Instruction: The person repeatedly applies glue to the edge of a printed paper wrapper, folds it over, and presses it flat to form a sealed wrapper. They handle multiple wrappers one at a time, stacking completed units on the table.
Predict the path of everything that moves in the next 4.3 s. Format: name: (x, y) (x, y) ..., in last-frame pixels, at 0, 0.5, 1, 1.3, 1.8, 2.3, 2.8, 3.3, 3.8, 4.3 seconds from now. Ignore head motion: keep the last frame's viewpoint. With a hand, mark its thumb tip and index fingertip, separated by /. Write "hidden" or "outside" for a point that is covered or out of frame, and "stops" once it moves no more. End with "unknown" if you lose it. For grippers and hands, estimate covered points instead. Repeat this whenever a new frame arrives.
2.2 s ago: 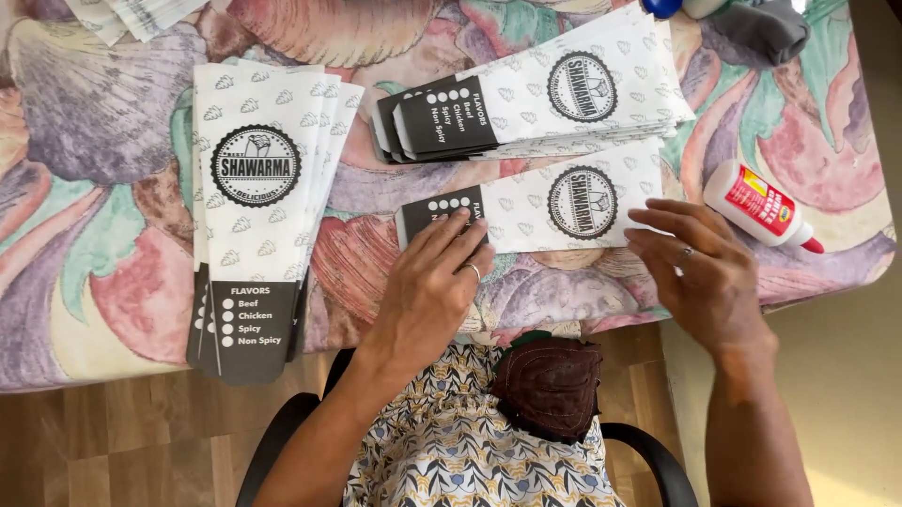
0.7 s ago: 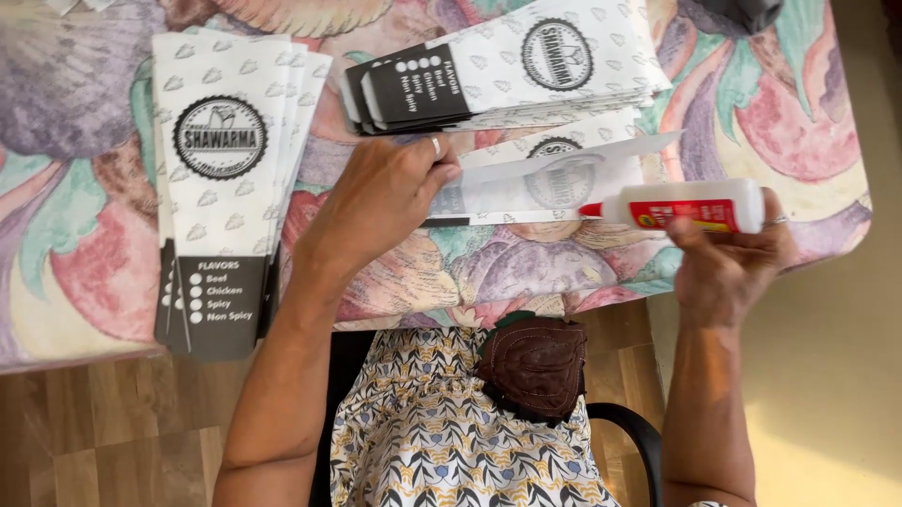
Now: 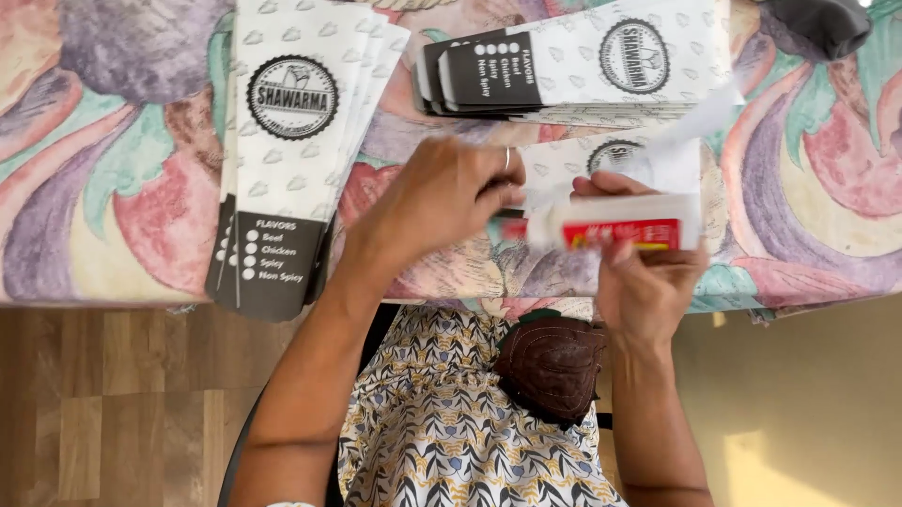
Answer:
white glue bottle with red tip: (609, 225) (782, 261) (795, 209) (803, 178) (803, 178) (783, 206) (811, 249) (782, 249) (566, 219) (672, 270)
printed shawarma paper wrapper: (599, 176) (579, 172) (551, 287) (385, 130) (314, 142) stops
printed shawarma paper wrapper: (589, 62) (589, 62) (589, 62) (596, 65) (586, 182) (591, 191) (596, 192) (596, 194) (608, 181) (581, 195)
left hand: (519, 207)/(512, 198) (530, 253)/(535, 200) (484, 309)/(486, 318) (303, 191)/(287, 145) (466, 209)/(482, 190) (548, 225)/(533, 221) (549, 187)/(540, 177) (551, 175)/(543, 178) (557, 162)/(543, 172) (537, 243)/(534, 238)
right hand: (608, 238)/(628, 189) (810, 254)/(785, 227) (706, 136)/(706, 111) (634, 115)/(617, 96) (719, 191)/(705, 186) (776, 249)/(813, 203) (778, 264)/(824, 242) (755, 259)/(803, 252) (539, 237)/(586, 201) (673, 280)/(684, 231)

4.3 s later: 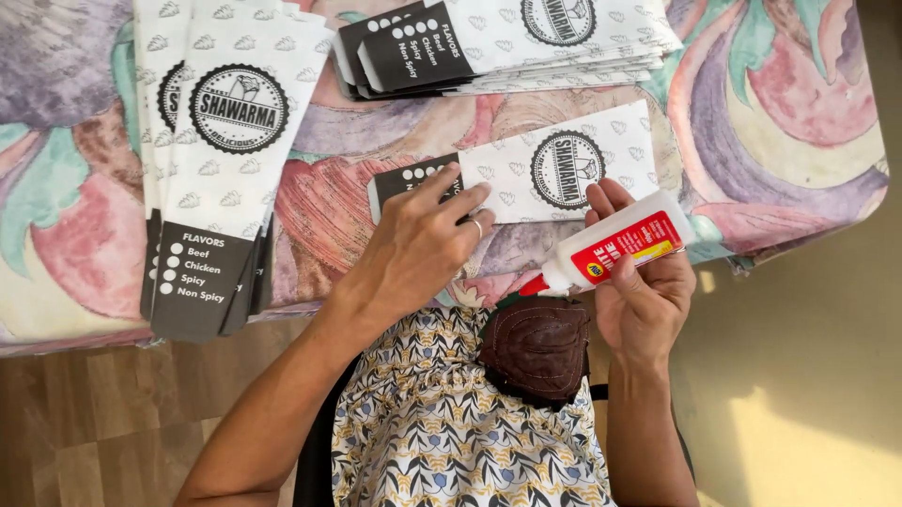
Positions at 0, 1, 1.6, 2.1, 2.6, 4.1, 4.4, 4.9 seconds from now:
white glue bottle with red tip: (617, 245) (746, 182) (754, 162) (754, 162) (754, 162) (754, 162) (754, 162) (734, 150)
printed shawarma paper wrapper: (524, 177) (534, 175) (539, 175) (537, 172) (538, 173) (213, 144) stops
printed shawarma paper wrapper: (512, 27) (512, 27) (512, 27) (512, 27) (512, 27) (524, 154) (526, 156) (524, 165)
left hand: (485, 234)/(481, 229) (491, 233)/(497, 216) (496, 229)/(495, 220) (506, 240)/(505, 211) (435, 244)/(420, 232) (251, 185)/(232, 137) (438, 227)/(453, 202) (437, 208)/(446, 201)
right hand: (620, 256)/(628, 202) (760, 167)/(756, 147) (640, 217)/(640, 209) (635, 193)/(628, 177) (601, 202)/(618, 113) (560, 211)/(556, 171) (587, 211)/(579, 184) (705, 137)/(713, 132)

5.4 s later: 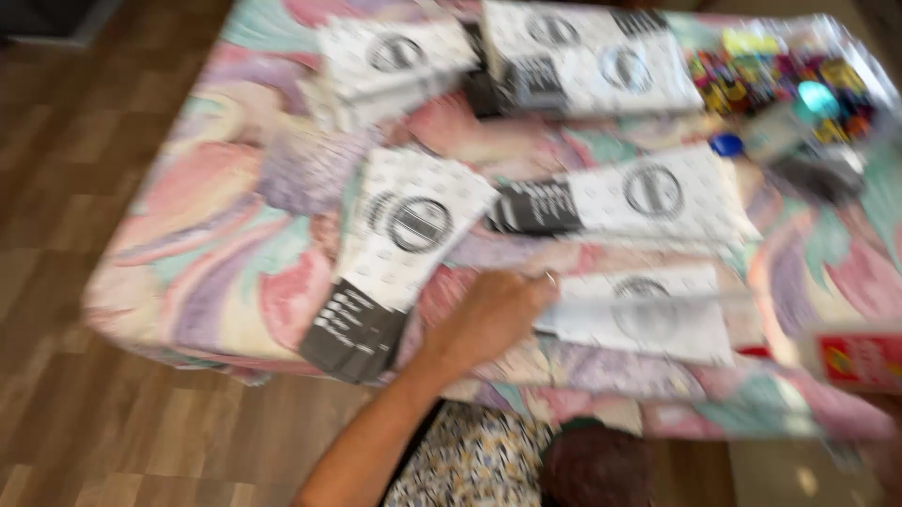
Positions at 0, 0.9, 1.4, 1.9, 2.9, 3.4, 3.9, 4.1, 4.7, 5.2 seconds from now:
white glue bottle with red tip: (853, 359) (798, 374) (571, 330) (838, 344) (852, 338) stops
printed shawarma paper wrapper: (620, 307) (618, 313) (619, 303) (610, 316) (605, 315) (617, 316) (594, 359) (588, 360) (592, 359) (589, 344)
left hand: (544, 303)/(534, 318) (553, 291)/(542, 296) (546, 283)/(534, 293) (547, 352)/(565, 337) (561, 347)/(551, 350) (561, 382)/(568, 352) (560, 369)/(533, 359) (584, 368)/(584, 323) (569, 396)/(522, 303) (596, 419)/(565, 305)
right hand: (841, 377)/(853, 401) (790, 387)/(842, 439) (573, 336)/(601, 321) (856, 328)/(888, 322) (679, 356)/(673, 360) (596, 404)/(601, 320) (698, 366)/(721, 331) (599, 359)/(604, 321) (636, 435)/(670, 339) (614, 410)/(643, 309)

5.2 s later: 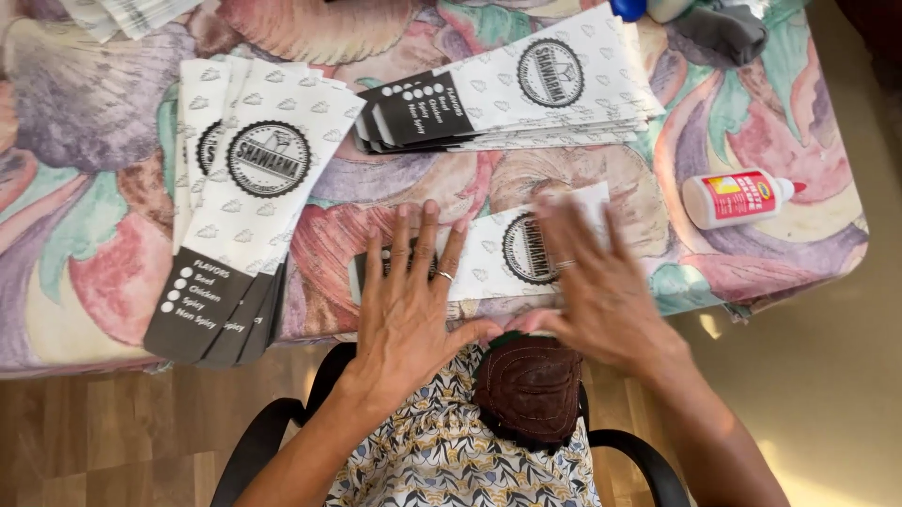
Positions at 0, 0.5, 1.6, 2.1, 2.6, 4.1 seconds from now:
printed shawarma paper wrapper: (490, 253) (498, 261) (253, 183) stops
printed shawarma paper wrapper: (507, 87) (507, 87) (510, 215) (498, 220) (493, 226) (500, 213)
left hand: (505, 328)/(455, 218) (407, 281)/(402, 269) unknown
right hand: (518, 319)/(538, 206) (569, 156)/(562, 120) (525, 249)/(529, 224) (557, 264)/(579, 222) (746, 213)/(739, 159) (586, 238)/(599, 241)

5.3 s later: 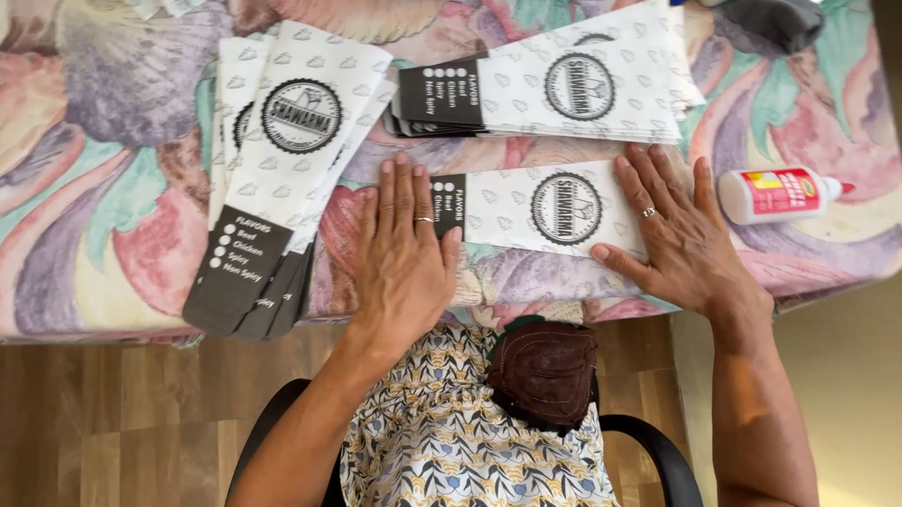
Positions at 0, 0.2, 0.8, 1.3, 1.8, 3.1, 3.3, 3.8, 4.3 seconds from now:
white glue bottle with red tip: (779, 193) (779, 193) (791, 194) (826, 233) (755, 220) (567, 216) (566, 258) (755, 219) (749, 213)
printed shawarma paper wrapper: (521, 208) (525, 208) (531, 199) (528, 194) (540, 202) (557, 178) (521, 199) stops
left hand: (457, 230)/(419, 167) (462, 231)/(437, 165) (485, 243)/(490, 216) (468, 228)/(482, 219) (475, 195)/(472, 191) (476, 212)/(465, 217) (479, 243)/(475, 241) (475, 245)/(477, 248) (479, 250)/(486, 240)
right hand: (598, 251)/(617, 159) (621, 261)/(643, 162) (818, 229)/(804, 157) (782, 244)/(812, 202) (726, 232)/(755, 208) (546, 222)/(573, 194) (561, 254)/(562, 205) (734, 218)/(756, 201) (619, 238)/(617, 230)

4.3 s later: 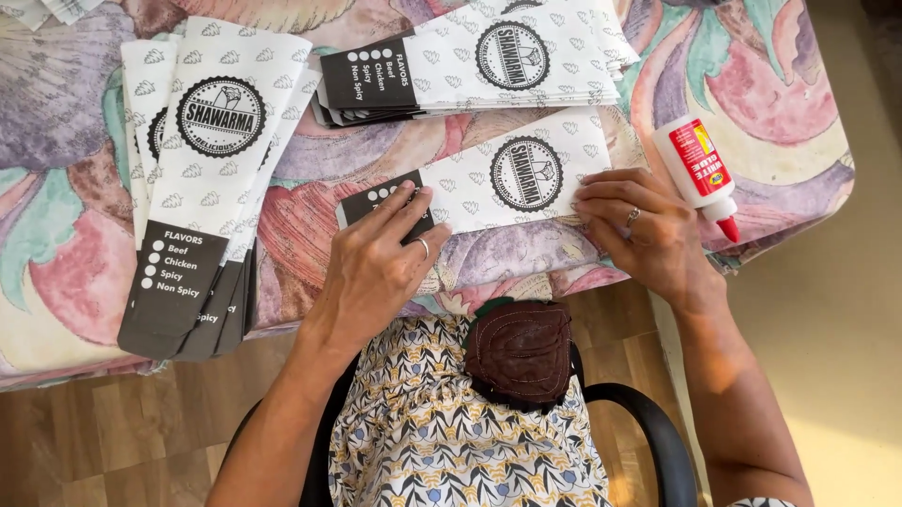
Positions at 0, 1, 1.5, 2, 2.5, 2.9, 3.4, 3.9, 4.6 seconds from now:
white glue bottle with red tip: (698, 170) (698, 170) (698, 170) (698, 170) (774, 173) (661, 197) (633, 199) (413, 224) (693, 152)
printed shawarma paper wrapper: (482, 187) (486, 193) (259, 176) (191, 202) stops
printed shawarma paper wrapper: (465, 65) (465, 65) (471, 63) (482, 190) (478, 190) (482, 184) (481, 180) (477, 155) (482, 186)
left hand: (439, 243)/(444, 231) (504, 294)/(481, 229) (187, 219)/(142, 189) (430, 247)/(431, 223) (422, 225)/(413, 227) (409, 204)/(407, 193) (407, 192)/(409, 192) (398, 183)/(397, 193) (434, 241)/(433, 230)
right hand: (577, 212)/(574, 205) (594, 184)/(604, 111) (529, 113)/(521, 71) (602, 194)/(594, 168) (743, 191)/(784, 157) (658, 211)/(699, 205) (634, 212)/(697, 182) (418, 235)/(433, 211) (636, 174)/(643, 172)

